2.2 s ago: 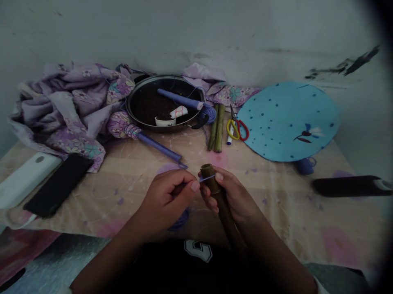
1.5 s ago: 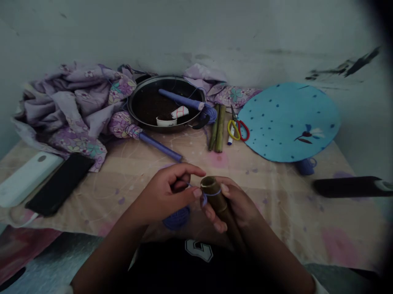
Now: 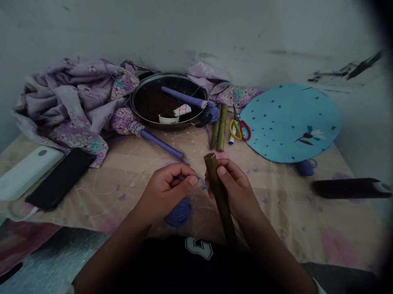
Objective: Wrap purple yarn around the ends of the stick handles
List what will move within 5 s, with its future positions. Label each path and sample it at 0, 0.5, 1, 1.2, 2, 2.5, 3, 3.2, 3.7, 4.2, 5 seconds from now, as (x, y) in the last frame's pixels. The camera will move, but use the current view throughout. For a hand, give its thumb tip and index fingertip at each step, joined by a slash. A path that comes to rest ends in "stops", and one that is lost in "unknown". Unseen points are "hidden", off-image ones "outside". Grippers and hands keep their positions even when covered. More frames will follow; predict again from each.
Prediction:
long green bamboo stick: (222, 204) (214, 214) (217, 209) (218, 209) (213, 211) (213, 212) (215, 214) (220, 212) (218, 210) stops
left hand: (199, 178)/(197, 184) (196, 171)/(198, 171) (197, 184)/(200, 183) (198, 187)/(197, 178) (198, 184)/(195, 170) (198, 188)/(196, 173) (204, 194)/(199, 171) (201, 187)/(195, 177) (195, 182)/(196, 185) (194, 180)/(195, 182) (194, 184)/(192, 187)
right hand: (217, 169)/(213, 167) (214, 173)/(194, 177) (206, 170)/(209, 179) (207, 169)/(211, 179) (203, 188)/(212, 175) (201, 194)/(198, 176) (204, 197)/(207, 173) (210, 191)/(211, 172) (207, 186)/(208, 170) (205, 185)/(206, 169) (197, 188)/(199, 179)

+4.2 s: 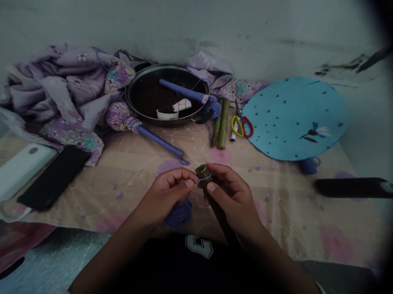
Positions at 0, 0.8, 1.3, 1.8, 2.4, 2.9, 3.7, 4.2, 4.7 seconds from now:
left hand: (195, 181)/(196, 183) (195, 186)/(192, 189) (198, 186)/(194, 192) (201, 185)/(197, 192) (200, 185)/(199, 175) (202, 190)/(204, 180) (199, 183)/(201, 181) (202, 180)/(202, 184) (201, 182)/(200, 177)
right hand: (207, 186)/(207, 169) (198, 189)/(200, 180) (205, 185)/(203, 179) (207, 184)/(205, 173) (206, 181)/(207, 174) (210, 183)/(200, 180) (206, 175)/(200, 179) (205, 172)/(204, 183) (205, 184)/(205, 181)

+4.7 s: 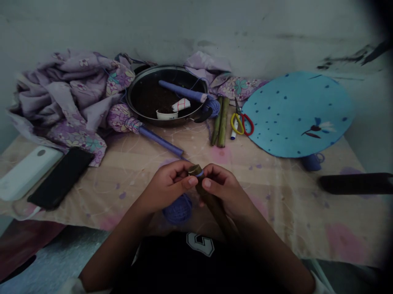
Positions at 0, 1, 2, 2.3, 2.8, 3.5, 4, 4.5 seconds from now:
left hand: (199, 180)/(198, 174) (200, 176)/(202, 169) (196, 180)/(199, 171) (196, 174)/(198, 172) (199, 173)/(202, 173) (204, 174)/(199, 171) (208, 174)/(208, 171) (202, 169)/(203, 164)
right hand: (203, 182)/(203, 179) (210, 170)/(199, 182) (204, 172)/(199, 183) (204, 174)/(202, 178) (215, 177)/(201, 181) (207, 170)/(200, 176) (208, 164)/(200, 172) (211, 171)/(204, 175)

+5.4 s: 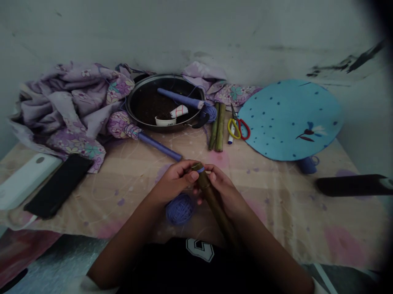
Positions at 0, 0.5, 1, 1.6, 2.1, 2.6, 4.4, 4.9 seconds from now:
long green bamboo stick: (218, 211) (218, 209) (217, 210) (217, 211) (218, 209) (218, 208) (225, 214) (244, 214)
purple yarn ball: (180, 209) (180, 209) (180, 209) (180, 209) (180, 209) (180, 209) (180, 209) (183, 202)
left hand: (200, 175)/(204, 169) (199, 173)/(201, 170) (200, 173)/(202, 168) (200, 174)/(202, 167) (200, 173)/(203, 168) (200, 172)/(202, 169) (201, 176)/(204, 178) (197, 209)/(197, 175)
right hand: (209, 176)/(202, 171) (210, 173)/(205, 171) (210, 175)/(205, 169) (208, 178)/(206, 169) (209, 178)/(205, 169) (210, 175)/(204, 167) (215, 177)/(209, 164) (239, 169)/(232, 152)

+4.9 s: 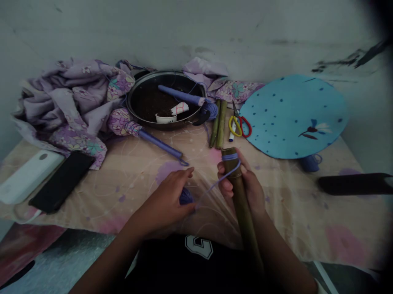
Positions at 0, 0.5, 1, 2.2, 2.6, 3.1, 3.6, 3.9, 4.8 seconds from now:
long green bamboo stick: (243, 211) (282, 211) (257, 209) (235, 212) (236, 212) (237, 211) (233, 212) stops
purple yarn ball: (182, 198) (134, 172) (118, 149) stops
left hand: (197, 205)/(197, 173) (128, 168)/(131, 155) (99, 154)/(109, 156) (206, 169)/(206, 173) (214, 173)/(209, 180) (215, 174)/(212, 170) (216, 175)/(217, 171) (218, 177)/(219, 167) (217, 178)/(218, 173)
right hand: (239, 166)/(232, 149) (288, 162)/(276, 156) (254, 164)/(249, 147) (222, 169)/(215, 174) (223, 167)/(217, 174) (227, 166)/(216, 177) (222, 171)/(215, 176) (220, 168)/(211, 181) (217, 170)/(210, 186)

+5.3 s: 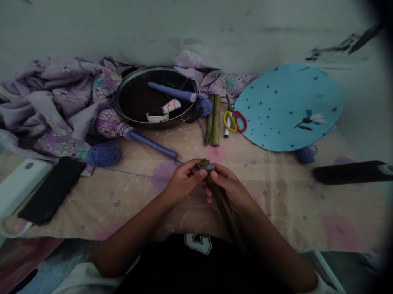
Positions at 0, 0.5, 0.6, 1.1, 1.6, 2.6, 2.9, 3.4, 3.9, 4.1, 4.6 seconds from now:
left hand: (209, 172)/(210, 168) (208, 171)/(206, 171) (209, 172)/(208, 170) (209, 174)/(209, 169) (207, 175)/(208, 175) (204, 170)/(200, 171) (202, 166)/(200, 171) (206, 171)/(204, 178) (208, 175)/(207, 175) (207, 175)/(207, 173) (208, 177)/(206, 171)
right hand: (210, 173)/(207, 177) (210, 171)/(204, 177) (211, 171)/(206, 178) (214, 178)/(206, 178) (217, 176)/(206, 179) (210, 171)/(203, 180) (209, 171)/(200, 179) (209, 169)/(205, 175) (206, 172)/(205, 175) stops

